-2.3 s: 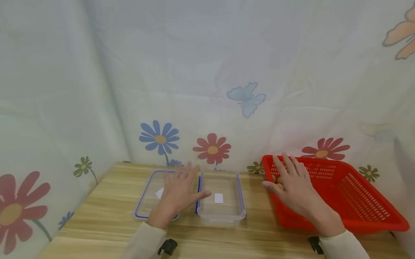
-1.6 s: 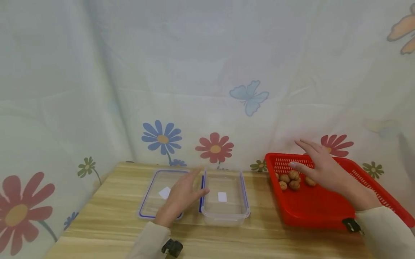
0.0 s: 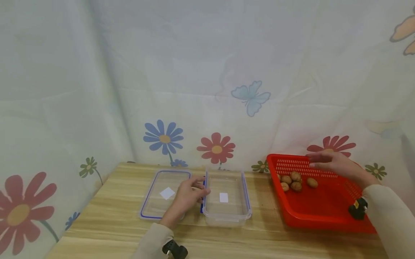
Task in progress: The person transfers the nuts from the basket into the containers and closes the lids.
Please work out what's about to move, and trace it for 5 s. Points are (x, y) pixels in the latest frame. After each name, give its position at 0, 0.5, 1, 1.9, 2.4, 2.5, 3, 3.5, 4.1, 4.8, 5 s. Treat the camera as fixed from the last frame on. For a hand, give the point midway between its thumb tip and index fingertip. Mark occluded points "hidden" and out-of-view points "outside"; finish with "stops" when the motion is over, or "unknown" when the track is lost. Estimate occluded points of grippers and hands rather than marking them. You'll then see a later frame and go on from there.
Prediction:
walnut: (312, 183) (312, 183) (312, 183) (313, 184) (312, 173) (311, 169) (302, 153) (296, 156) (278, 159) (258, 168) (254, 170)
right hand: (300, 160) (304, 166) (305, 174) (303, 181) (302, 172) (301, 167) (294, 153) (289, 156) (273, 157) (253, 168) (248, 170)

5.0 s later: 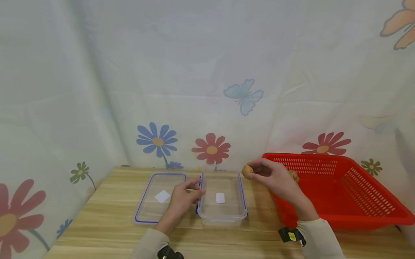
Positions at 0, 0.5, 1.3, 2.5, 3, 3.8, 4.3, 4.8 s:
walnut: (248, 171) (241, 175) (229, 185) (219, 196) (214, 203) (208, 207) (207, 211) (206, 212)
right hand: (243, 171) (236, 175) (224, 183) (214, 194) (208, 200) (202, 205) (203, 207) (203, 209)

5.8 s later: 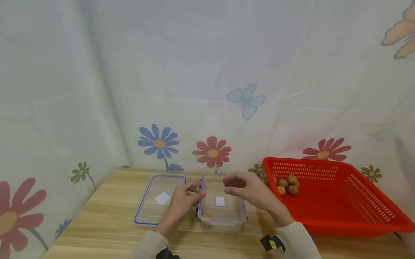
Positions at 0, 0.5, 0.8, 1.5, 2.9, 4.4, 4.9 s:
walnut: (292, 179) (292, 179) (292, 179) (292, 179) (292, 179) (292, 178) (290, 169)
right hand: (219, 184) (232, 175) (240, 168) (268, 148) (282, 162) (285, 175) (282, 166)

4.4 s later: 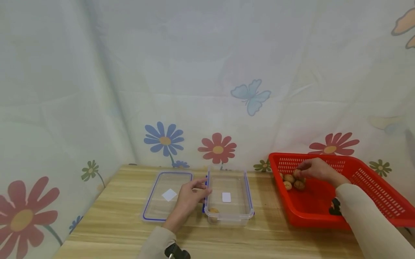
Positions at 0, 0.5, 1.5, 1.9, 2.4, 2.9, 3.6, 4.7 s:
walnut: (298, 174) (296, 165) (286, 152) (283, 160) (265, 168) (246, 180) (229, 198) (224, 209)
right hand: (291, 171) (288, 162) (281, 151) (278, 157) (261, 166) (242, 178) (224, 195) (219, 205)

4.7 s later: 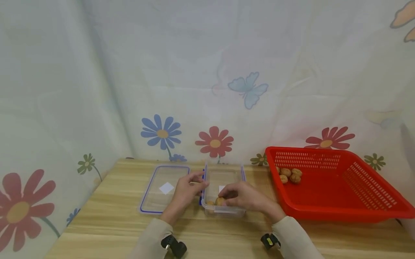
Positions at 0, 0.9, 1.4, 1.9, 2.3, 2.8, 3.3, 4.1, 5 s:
right hand: (216, 199) (216, 200) (217, 200) (217, 195) (225, 179) (247, 156) (262, 141) (277, 147) (284, 165)

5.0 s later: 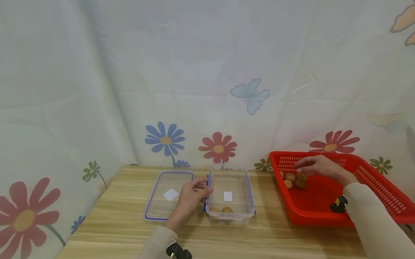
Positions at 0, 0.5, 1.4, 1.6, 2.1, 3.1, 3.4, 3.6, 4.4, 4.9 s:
walnut: (300, 183) (300, 183) (301, 185) (301, 184) (296, 172) (284, 159) (278, 162) (272, 166) (262, 178) (254, 187)
right hand: (289, 169) (291, 175) (292, 181) (292, 180) (289, 170) (278, 158) (272, 161) (268, 163) (257, 175) (249, 183)

